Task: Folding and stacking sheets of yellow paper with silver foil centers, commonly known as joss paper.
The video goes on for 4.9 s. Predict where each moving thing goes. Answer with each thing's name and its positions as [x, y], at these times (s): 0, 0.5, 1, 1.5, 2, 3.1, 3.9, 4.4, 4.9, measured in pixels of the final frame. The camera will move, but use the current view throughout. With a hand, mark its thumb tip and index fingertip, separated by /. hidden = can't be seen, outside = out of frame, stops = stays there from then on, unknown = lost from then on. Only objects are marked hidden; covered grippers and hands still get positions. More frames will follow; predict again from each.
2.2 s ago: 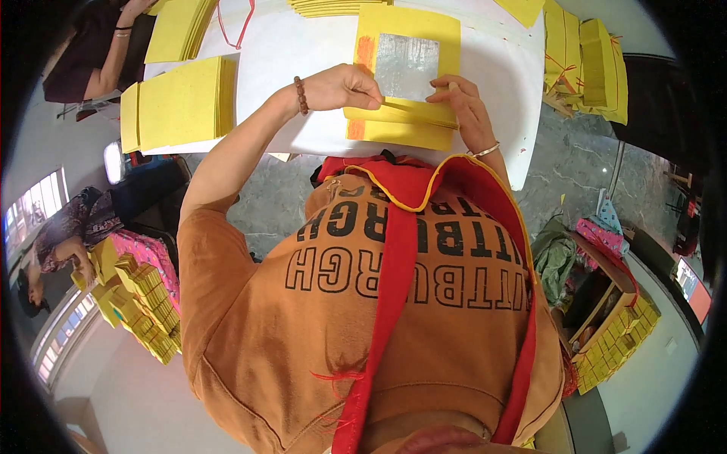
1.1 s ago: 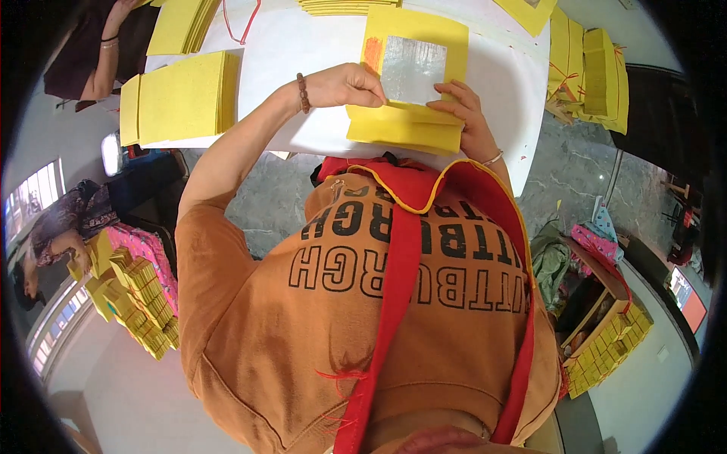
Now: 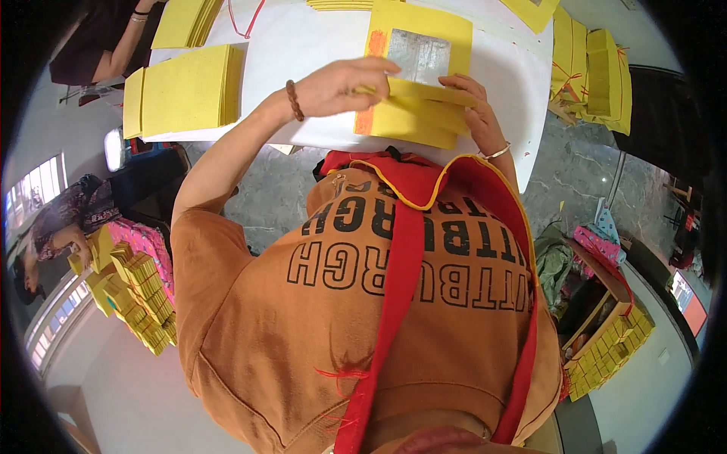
folded yellow joss paper sheet: [417, 77] [416, 76] [409, 103] [414, 70] [416, 72] [414, 65] [412, 65] outside hidden
stack of folded yellow joss paper: [343, 3] [343, 3] [343, 3] [343, 3] [343, 3] [343, 3] [343, 3] [343, 3] outside
left hand: [371, 100]/[378, 95] [368, 92]/[382, 62] [355, 117]/[375, 104] [369, 81]/[371, 78] [369, 80]/[364, 73] [415, 81]/[423, 57] [402, 99]/[421, 71] outside outside
right hand: [445, 115]/[439, 97] [446, 107]/[442, 90] [439, 145]/[439, 129] [450, 86]/[453, 76] [446, 87]/[453, 72] [406, 91]/[425, 54] [443, 63]/[448, 40] [469, 43]/[467, 27] outside

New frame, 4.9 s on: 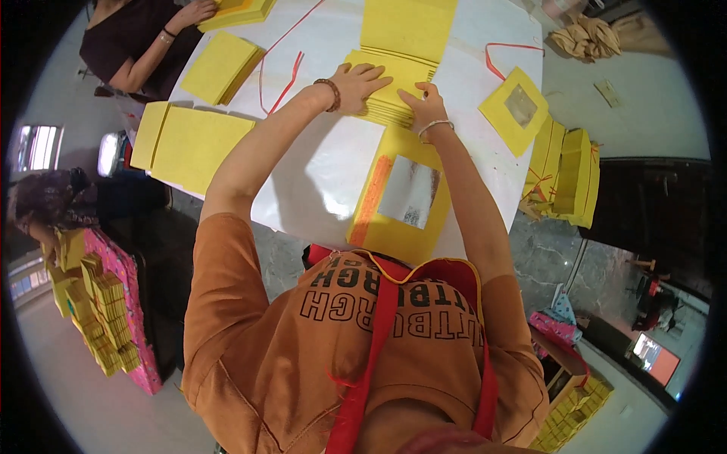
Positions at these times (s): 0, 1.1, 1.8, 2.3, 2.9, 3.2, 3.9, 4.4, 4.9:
stack of folded yellow joss paper: [389, 91] [376, 94] [383, 97] [402, 77] [462, 88] [462, 97] [442, 97] [435, 98] [429, 96]
left hand: [364, 95]/[387, 79] [355, 95]/[356, 86] [353, 141]/[337, 70] [365, 97]/[343, 40] [406, 95]/[416, 48] [424, 103]/[430, 60] [417, 97]/[413, 60] [420, 99]/[404, 63] [419, 102]/[397, 63]
right hand: [397, 93]/[414, 88] [401, 96]/[423, 91] [397, 135]/[405, 89] [424, 100]/[425, 76] [470, 88]/[441, 67] [469, 101]/[441, 78] [450, 112]/[424, 93] stops

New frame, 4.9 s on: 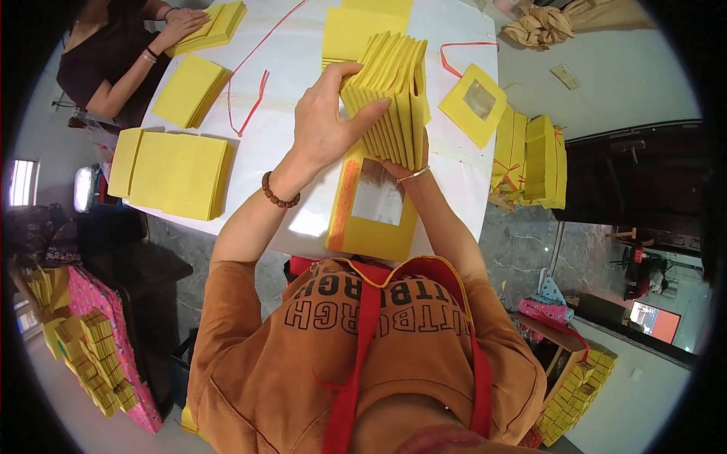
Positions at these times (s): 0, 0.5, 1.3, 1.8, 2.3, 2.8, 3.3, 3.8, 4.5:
stack of folded yellow joss paper: [390, 98] [363, 96] [345, 88] [298, 74] [309, 99] [325, 103] [327, 99] [330, 92] [334, 93]
left hand: [380, 102]/[357, 69] [333, 115]/[304, 66] [314, 114]/[290, 67] [288, 101]/[272, 78] [309, 135]/[298, 101] [323, 152]/[295, 101] [328, 142]/[295, 97] [333, 146]/[289, 89] [331, 128]/[302, 94]
right hand: [417, 111]/[385, 100] [388, 109]/[391, 84] [361, 114]/[369, 83] [320, 105]/[319, 84] [324, 128]/[336, 69] [333, 139]/[338, 80] [334, 139]/[341, 84] [332, 121]/[332, 90] [335, 125]/[331, 95]

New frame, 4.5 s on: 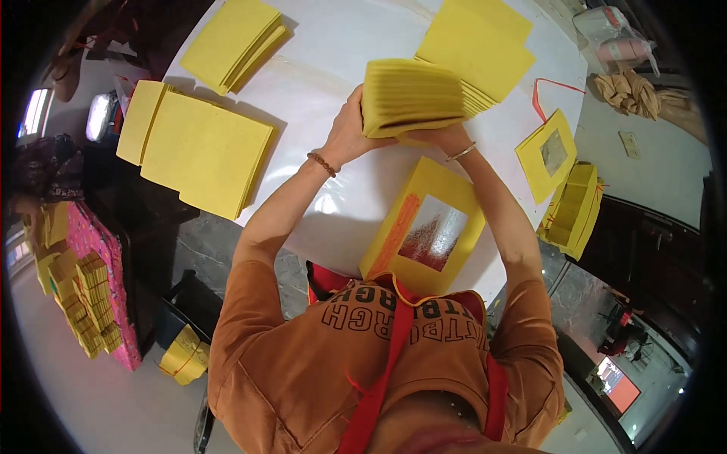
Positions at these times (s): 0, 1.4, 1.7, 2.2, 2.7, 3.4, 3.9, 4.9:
stack of folded yellow joss paper: [413, 99] [396, 116] [401, 107] [411, 113] [408, 118] [394, 116] [390, 122] [376, 87]
left hand: [398, 140]/[375, 87] [371, 136]/[360, 96] [380, 131]/[363, 88] [379, 149]/[376, 85] [375, 154]/[355, 50] [384, 145]/[359, 87] [373, 128]/[367, 112] [342, 118]/[330, 84]
right hand: [404, 137]/[408, 97] [430, 164]/[451, 81] [420, 146]/[444, 80] [424, 157]/[441, 94] [436, 140]/[439, 85] [402, 156]/[452, 76] [395, 169]/[419, 91] [422, 131]/[416, 74]

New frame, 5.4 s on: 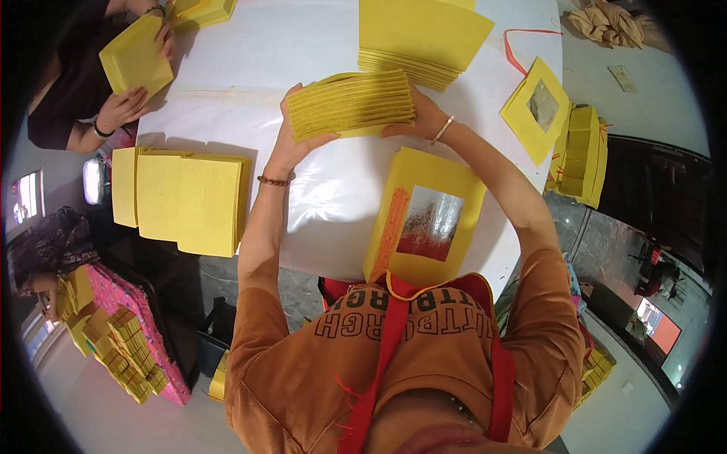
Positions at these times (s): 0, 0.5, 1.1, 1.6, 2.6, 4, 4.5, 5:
stack of folded yellow joss paper: [350, 104] [353, 103] [340, 117] [342, 116] [345, 115] [403, 94] [401, 81] [444, 20]
stack of folded yellow joss paper: [421, 40] [421, 40] [421, 40] [421, 40] [421, 40] [413, 32] [408, 22] outside
left hand: [339, 135]/[302, 85] [337, 133]/[311, 92] [283, 104]/[290, 99] [345, 134]/[343, 111] [316, 122]/[282, 114] [366, 85]/[358, 76] [365, 74]/[349, 67] [404, 16]/[392, 13]
right hand: [384, 140]/[383, 74] [383, 130]/[379, 83] [363, 93]/[357, 104] [382, 107]/[375, 90] [374, 106]/[365, 101] [428, 42]/[466, 27] [422, 40]/[427, 16] outside

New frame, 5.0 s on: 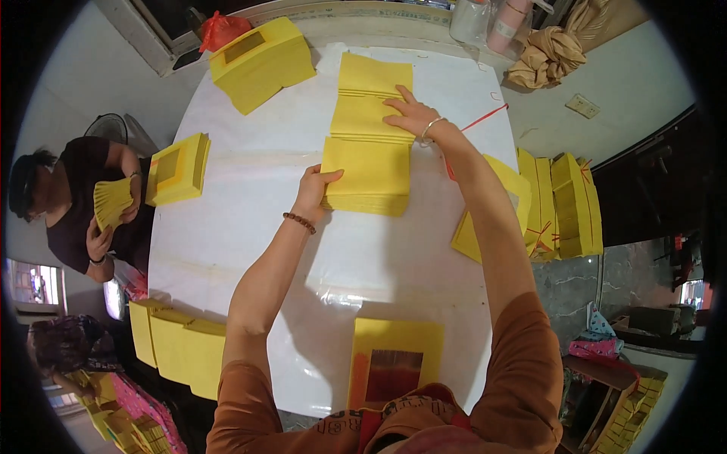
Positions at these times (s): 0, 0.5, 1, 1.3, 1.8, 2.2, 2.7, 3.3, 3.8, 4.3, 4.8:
stack of folded yellow joss paper: [367, 175] [389, 122] [386, 112] [384, 110] [385, 112] [385, 112] hidden hidden hidden hidden hidden
stack of folded yellow joss paper: [373, 117] [391, 79] [391, 72] [390, 66] [388, 63] hidden hidden hidden hidden hidden hidden
stack of folded yellow joss paper: [376, 74] [390, 46] [391, 38] [390, 33] [389, 44] hidden hidden hidden hidden hidden hidden
left hand: [340, 173]/[333, 167] [369, 124]/[359, 122] [371, 110]/[360, 113] [368, 103]/[359, 110] [312, 127]/[321, 137] [297, 319]/[322, 300] [348, 355]/[350, 328] [363, 374]/[355, 350] [361, 401]/[368, 384] [358, 399]/[370, 386] [364, 385]/[370, 374]
right hand: [385, 123]/[385, 105] [412, 86]/[406, 85] [406, 67]/[405, 49] [401, 61]/[408, 39] [444, 94]/[452, 84] [481, 303]/[466, 288] [436, 345]/[433, 317] [414, 381]/[412, 370] unknown

